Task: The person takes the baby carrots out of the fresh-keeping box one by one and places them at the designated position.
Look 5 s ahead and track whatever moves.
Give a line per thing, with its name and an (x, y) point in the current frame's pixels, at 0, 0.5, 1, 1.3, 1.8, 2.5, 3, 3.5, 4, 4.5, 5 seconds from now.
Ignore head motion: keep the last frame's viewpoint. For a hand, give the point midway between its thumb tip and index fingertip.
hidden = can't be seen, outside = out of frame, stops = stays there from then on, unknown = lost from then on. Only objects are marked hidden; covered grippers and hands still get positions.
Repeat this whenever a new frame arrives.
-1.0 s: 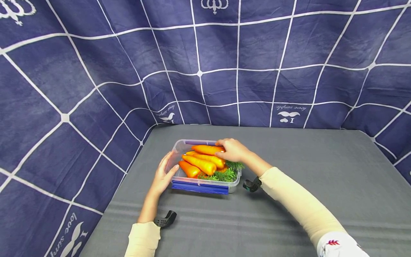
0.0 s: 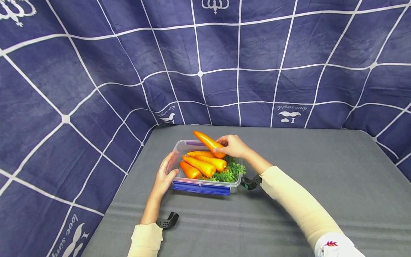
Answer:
orange toy carrot with green leaves: (210, 143) (218, 133) (233, 127) (240, 128) (248, 133) (248, 144) (246, 149) stops
right hand: (213, 148) (220, 136) (234, 131) (242, 131) (250, 137) (249, 148) (247, 151) (248, 147) (241, 139) (226, 142) (214, 155)

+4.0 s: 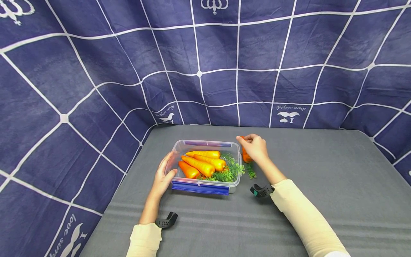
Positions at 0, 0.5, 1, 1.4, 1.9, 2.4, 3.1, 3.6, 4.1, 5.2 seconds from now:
yellow-orange toy carrot with green leaves: (213, 162) (213, 162) (213, 162) (210, 161) (210, 161) (208, 155) (214, 140) (227, 130) (236, 132) (253, 139)
right hand: (240, 139) (225, 142) (213, 155) (212, 161) (212, 166) (211, 157) (218, 143) (231, 135) (240, 136) (257, 145)

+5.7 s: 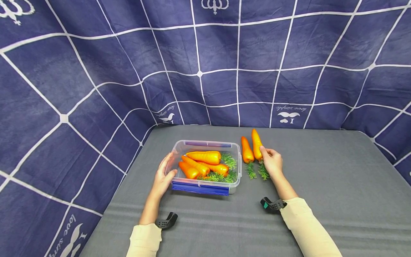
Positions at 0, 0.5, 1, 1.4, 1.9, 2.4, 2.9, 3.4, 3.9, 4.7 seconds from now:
right hand: (262, 149) (261, 152) (260, 153) (262, 149) (252, 141) (232, 138) (213, 146) (208, 154) (208, 159) (208, 159)

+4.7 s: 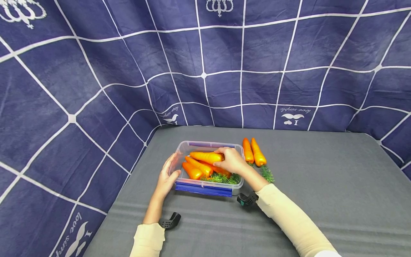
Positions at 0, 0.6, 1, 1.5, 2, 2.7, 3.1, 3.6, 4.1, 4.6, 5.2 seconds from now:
yellow-orange toy carrot with green leaves: (209, 157) (208, 149) (213, 145) (223, 140) (233, 138) (251, 142) (261, 143) (269, 146) (268, 152) stops
right hand: (212, 160) (213, 154) (217, 150) (228, 146) (238, 144) (257, 149) (267, 151) (274, 154) (274, 158) (272, 159) (270, 152)

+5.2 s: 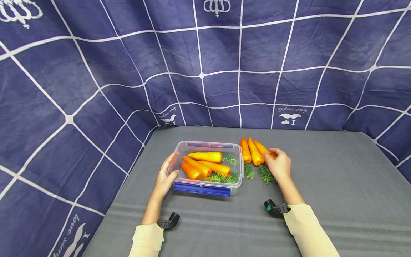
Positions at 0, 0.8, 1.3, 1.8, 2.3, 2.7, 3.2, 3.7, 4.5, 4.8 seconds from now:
deep orange toy carrot with green leaves: (191, 171) (191, 171) (191, 171) (191, 171) (189, 169) (189, 168) (191, 163) (198, 152) (213, 145) (220, 141)
right hand: (267, 152) (235, 144) (209, 152) (189, 165) (188, 172) (188, 177) (190, 167) (197, 158) (213, 148) (220, 145)

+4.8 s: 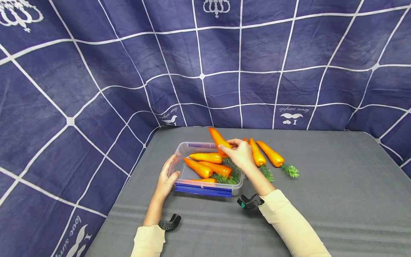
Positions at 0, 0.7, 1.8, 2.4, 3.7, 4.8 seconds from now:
deep orange toy carrot with green leaves: (220, 142) (242, 137) (272, 139) (285, 146) (277, 155) (278, 155)
right hand: (221, 145) (244, 140) (276, 142) (291, 149) (282, 151) (235, 145)

